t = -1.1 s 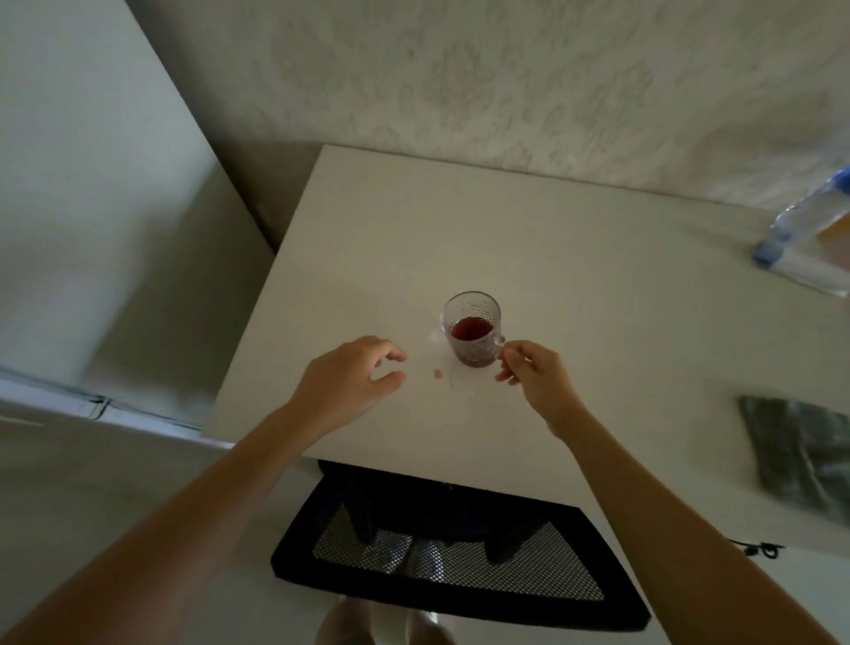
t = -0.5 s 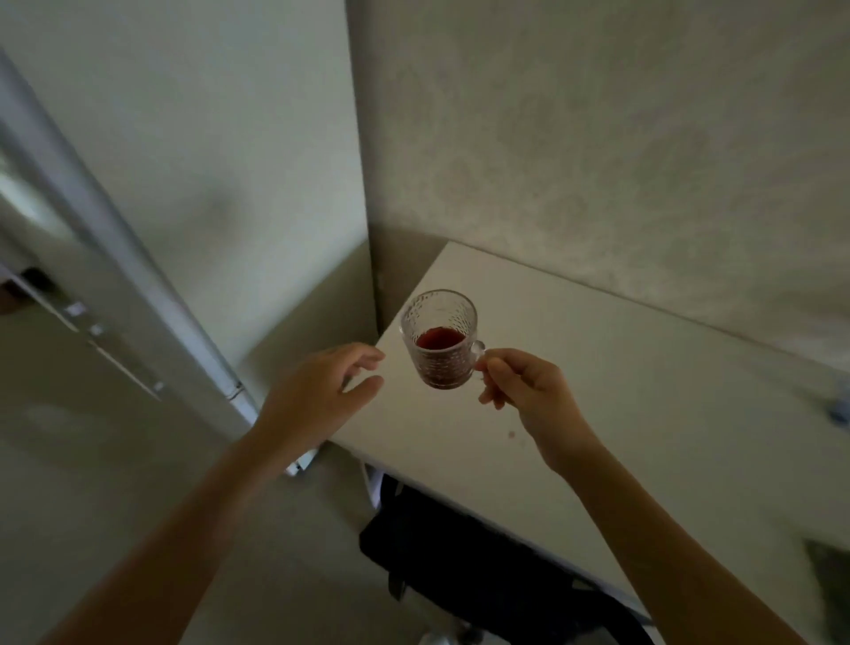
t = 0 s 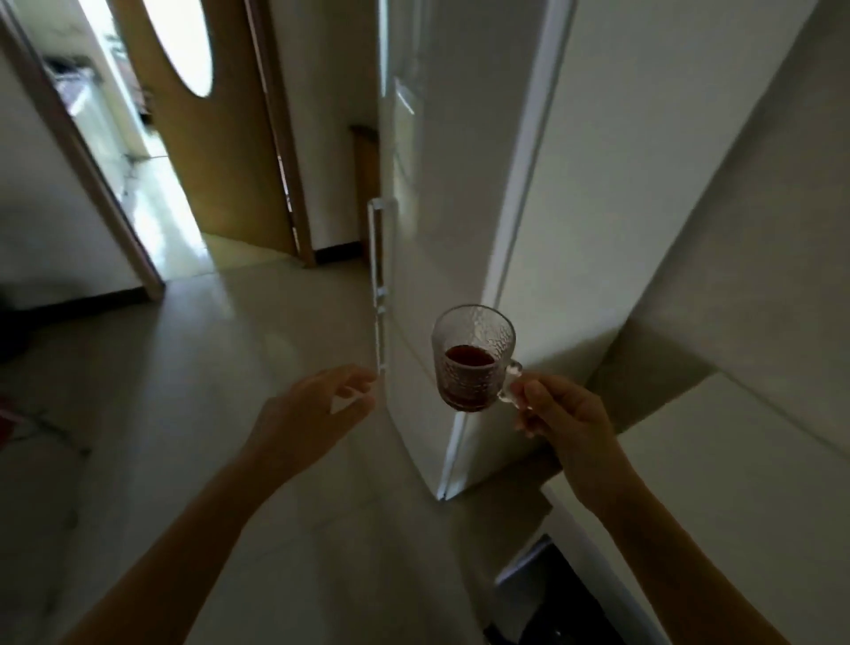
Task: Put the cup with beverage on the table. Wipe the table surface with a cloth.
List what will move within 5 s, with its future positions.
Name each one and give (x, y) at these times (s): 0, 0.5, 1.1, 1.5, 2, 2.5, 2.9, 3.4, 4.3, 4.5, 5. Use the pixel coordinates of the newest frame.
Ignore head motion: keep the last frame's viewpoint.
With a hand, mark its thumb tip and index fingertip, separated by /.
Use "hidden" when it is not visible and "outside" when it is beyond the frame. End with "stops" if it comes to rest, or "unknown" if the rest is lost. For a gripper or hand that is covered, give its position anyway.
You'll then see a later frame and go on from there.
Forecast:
glass mug with red drink: (471, 358) (77, 322) outside outside outside outside outside outside outside hidden hidden
left hand: (380, 398)/(379, 379) (47, 428)/(40, 410) outside outside outside outside outside outside unknown
right hand: (527, 384)/(506, 389) (184, 327)/(162, 336) outside outside outside outside outside outside unknown

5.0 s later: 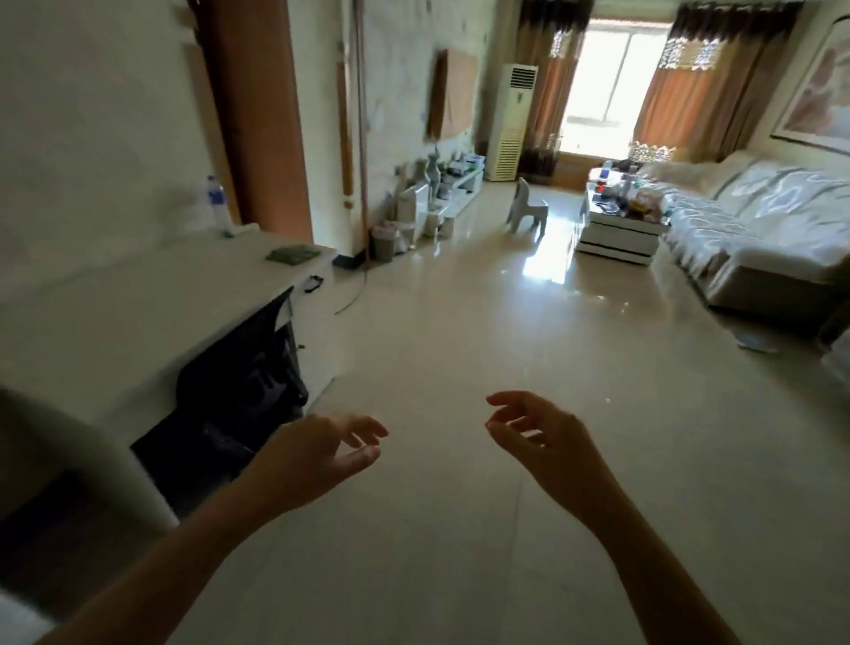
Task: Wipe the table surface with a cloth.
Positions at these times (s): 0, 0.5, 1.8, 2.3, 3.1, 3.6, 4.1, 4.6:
gray-green cloth: (294, 254) (294, 254) (294, 254) (294, 252) (172, 306) (167, 324) (276, 255) (305, 250)
left hand: (384, 449)/(390, 435) (296, 311)/(300, 307) (244, 254)/(241, 254) (242, 254)/(238, 257) (169, 306)/(168, 309) (146, 312)/(145, 314) (208, 280)/(207, 274) (244, 238)/(245, 244)
right hand: (489, 427)/(486, 403) (356, 285)/(350, 274) (275, 246)/(272, 242) (281, 259)/(275, 252) (159, 316)/(157, 321) (168, 331)/(153, 334) (272, 250)/(267, 245) (292, 249)/(291, 247)

